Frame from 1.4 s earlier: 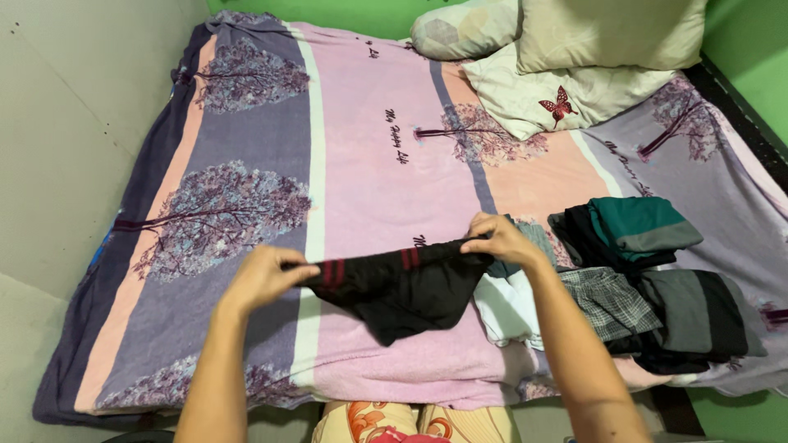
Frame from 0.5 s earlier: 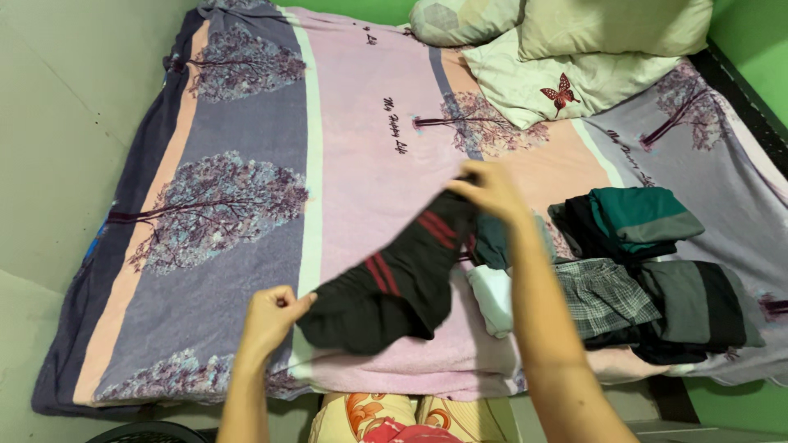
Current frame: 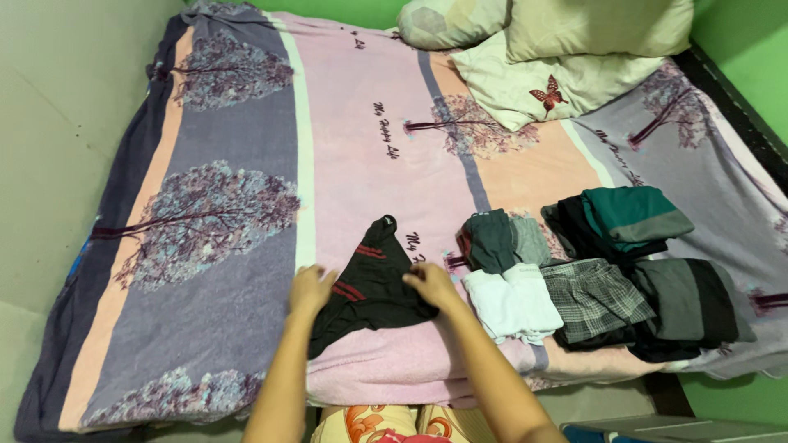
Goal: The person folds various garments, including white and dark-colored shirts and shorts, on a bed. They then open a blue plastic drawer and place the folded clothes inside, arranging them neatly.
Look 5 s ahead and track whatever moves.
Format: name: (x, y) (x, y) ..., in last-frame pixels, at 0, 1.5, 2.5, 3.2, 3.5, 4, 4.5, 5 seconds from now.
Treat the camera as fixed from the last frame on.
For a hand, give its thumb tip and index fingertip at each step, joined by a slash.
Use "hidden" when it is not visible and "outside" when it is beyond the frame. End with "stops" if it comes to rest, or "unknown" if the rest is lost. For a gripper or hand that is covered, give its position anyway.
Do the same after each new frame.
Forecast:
black briefs with red stripes: (373, 289) (402, 258) (390, 296) (409, 305) (408, 289) (416, 274) (414, 289) (408, 297)
left hand: (337, 269)/(322, 268) (344, 258)/(358, 249) (345, 278)/(348, 281) (415, 278)/(429, 262) (415, 259)/(412, 248) (407, 305)/(405, 291) (401, 271)/(390, 255) (403, 277)/(381, 251)
right hand: (407, 281)/(413, 273) (483, 261)/(472, 254) (455, 268)/(443, 266) (456, 258)/(420, 249) (433, 269)/(427, 253) (427, 302)/(427, 292) (415, 285)/(425, 255) (394, 302)/(392, 288)

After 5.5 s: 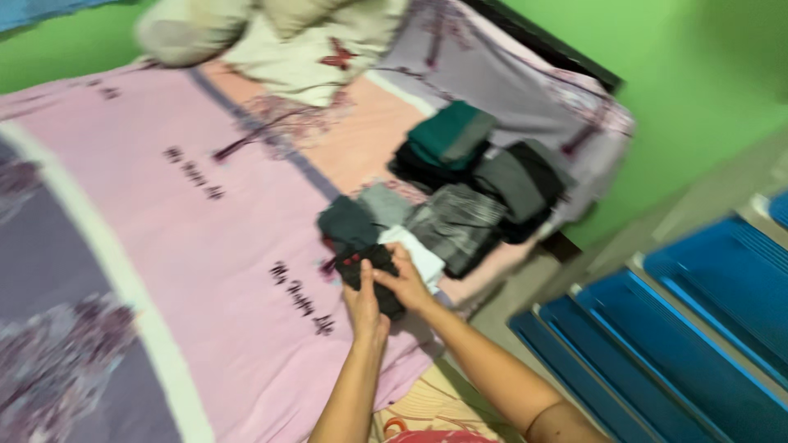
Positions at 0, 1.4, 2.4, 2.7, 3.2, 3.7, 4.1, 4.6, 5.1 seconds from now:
black briefs with red stripes: (372, 273) (571, 379) (606, 379) (605, 371) (586, 377) (570, 409) (545, 434) (536, 431) (544, 429)
blue plastic drawer: (591, 369) outside outside outside outside outside outside outside outside
left hand: (365, 264)/(362, 256) (581, 348)/(579, 347) (607, 395)/(627, 366) (613, 385)/(629, 364) (606, 389)/(613, 364) (586, 421)/(586, 394) outside/(561, 409) outside/(552, 410) (580, 433)/(567, 413)
right hand: (372, 274)/(372, 260) (687, 433)/(656, 405) (624, 407)/(647, 359) (630, 401)/(644, 354) (627, 398)/(649, 376) (608, 439)/(624, 406) outside/(606, 429) outside/(589, 429) outside/(594, 423)

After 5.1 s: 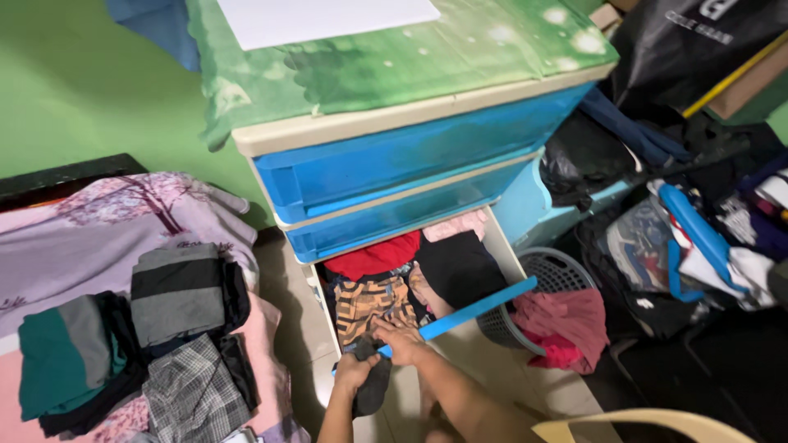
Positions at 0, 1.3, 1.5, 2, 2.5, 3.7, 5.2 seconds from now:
black briefs with red stripes: (371, 379) (366, 395) (374, 377) (379, 378) (388, 369) (438, 330) (439, 335)
beige and pink garment: (426, 293) (426, 293) (426, 293) (426, 293) (426, 293) hidden (471, 269)
left hand: (378, 356)/(366, 351) (351, 371)/(351, 366) (371, 358)/(362, 357) (390, 362)/(371, 351) (394, 345)/(370, 339) (422, 302)/(418, 303) (409, 308)/(424, 313)
right hand: (385, 356)/(376, 337) (363, 345)/(355, 340) (377, 344)/(356, 318) (424, 346)/(422, 328) (432, 298)/(436, 269) (458, 272)/(452, 263) (491, 264)/(494, 243)

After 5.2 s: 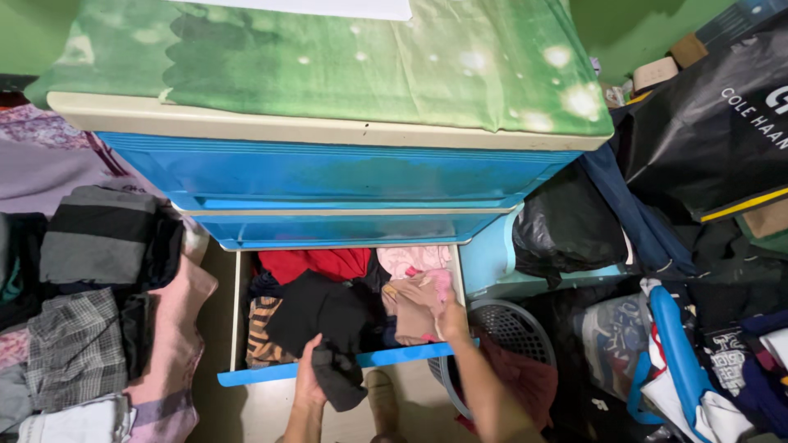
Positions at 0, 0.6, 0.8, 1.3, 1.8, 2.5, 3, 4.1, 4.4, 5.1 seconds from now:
black briefs with red stripes: (337, 374) (369, 373) (331, 401) (291, 374) (291, 385) (290, 385) (272, 378) (275, 380) (285, 383) (300, 410)
folded black shorts: (320, 313) (338, 308) (353, 316) (330, 326) (330, 331) (297, 318) stops
red garment: (315, 263) (315, 263) (315, 263) (315, 263) (315, 263) (290, 276) (247, 322) (218, 298) (208, 286) (208, 286)
left hand: (317, 335)/(330, 344) (352, 333)/(360, 336) (344, 356)/(334, 337) (291, 340)/(292, 329) (288, 344)/(285, 334) (268, 353)/(268, 344) (246, 351)/(239, 340) (249, 352)/(245, 342) (261, 354)/(261, 347) (283, 372)/(297, 376)
right hand: (436, 309)/(448, 286) (380, 305)/(366, 307) (385, 309)/(372, 311) (362, 314)/(373, 274) (342, 325)/(333, 316) (303, 261)/(307, 252) (312, 307)/(290, 291) (246, 287)/(240, 264) (253, 329)/(245, 306) (401, 346)/(424, 357)

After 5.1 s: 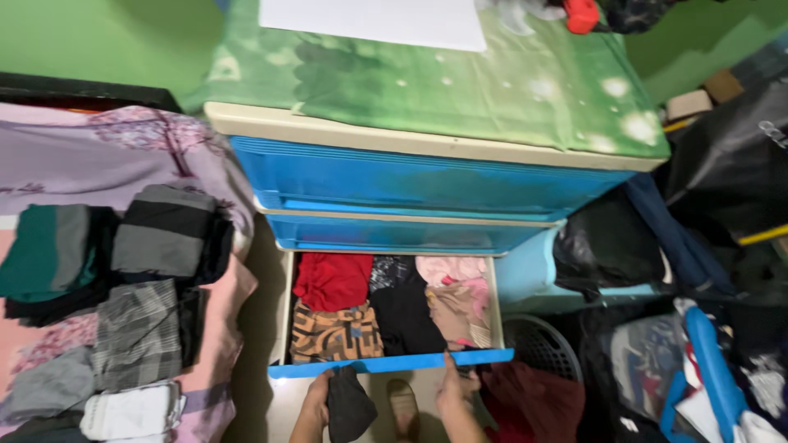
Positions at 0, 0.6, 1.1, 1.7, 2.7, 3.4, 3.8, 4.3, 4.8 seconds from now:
black briefs with red stripes: (348, 404) (359, 327) (372, 318) (341, 328) (302, 353) (365, 361) (365, 409) (349, 409) (329, 388)
blue plastic drawer: (392, 363) (391, 300) (389, 260) (397, 272) (397, 314) (403, 315) hidden hidden hidden
blue plastic drawer: (400, 235) (400, 235) (400, 235) (400, 235) (400, 235) (424, 256) (428, 335) (435, 360) (416, 355)
left hand: (335, 366)/(346, 372) (340, 295)/(339, 291) (356, 290)/(338, 275) (335, 303)/(321, 277) (312, 317)/(308, 294) (347, 318)/(346, 305) (349, 356)/(355, 351) (334, 354)/(337, 340) (307, 338)/(310, 327)
right hand: (446, 351)/(467, 364) (441, 290)/(437, 289) (425, 258)/(419, 256) (373, 280)/(372, 273) (316, 314)/(317, 311) (407, 278)/(412, 272) (410, 343)/(410, 331) (411, 352)/(400, 352) (387, 282)/(411, 259)

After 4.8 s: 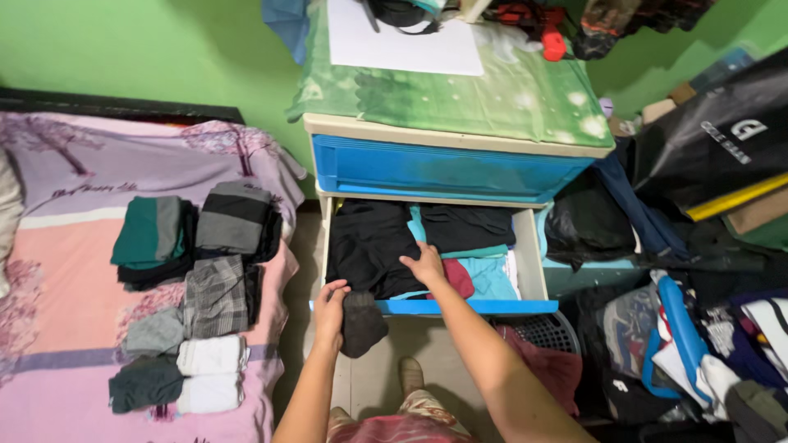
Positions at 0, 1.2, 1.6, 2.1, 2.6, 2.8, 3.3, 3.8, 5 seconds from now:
black briefs with red stripes: (362, 324) (367, 321) (392, 315) (376, 297) (382, 271) (381, 269) (377, 282) (374, 282) (444, 280)
folded black shirt: (372, 250) (376, 242) (360, 252) (367, 238) (363, 242) (363, 238) (369, 239) (365, 231) (503, 221)
left hand: (343, 292)/(345, 284) (355, 270)/(362, 262) (375, 287)/(352, 288) (347, 274)/(344, 265) (362, 254)/(339, 246) (364, 265)/(344, 258) (365, 286)/(347, 280) (349, 262)/(337, 246) (445, 277)/(433, 262)
right hand: (401, 256)/(419, 239) (407, 236)/(375, 215) (375, 242)/(355, 219) (365, 266)/(354, 260) (370, 225)/(387, 196) (376, 241)/(376, 223) (386, 218)/(382, 200) (380, 235)/(390, 206) (540, 222)/(530, 202)

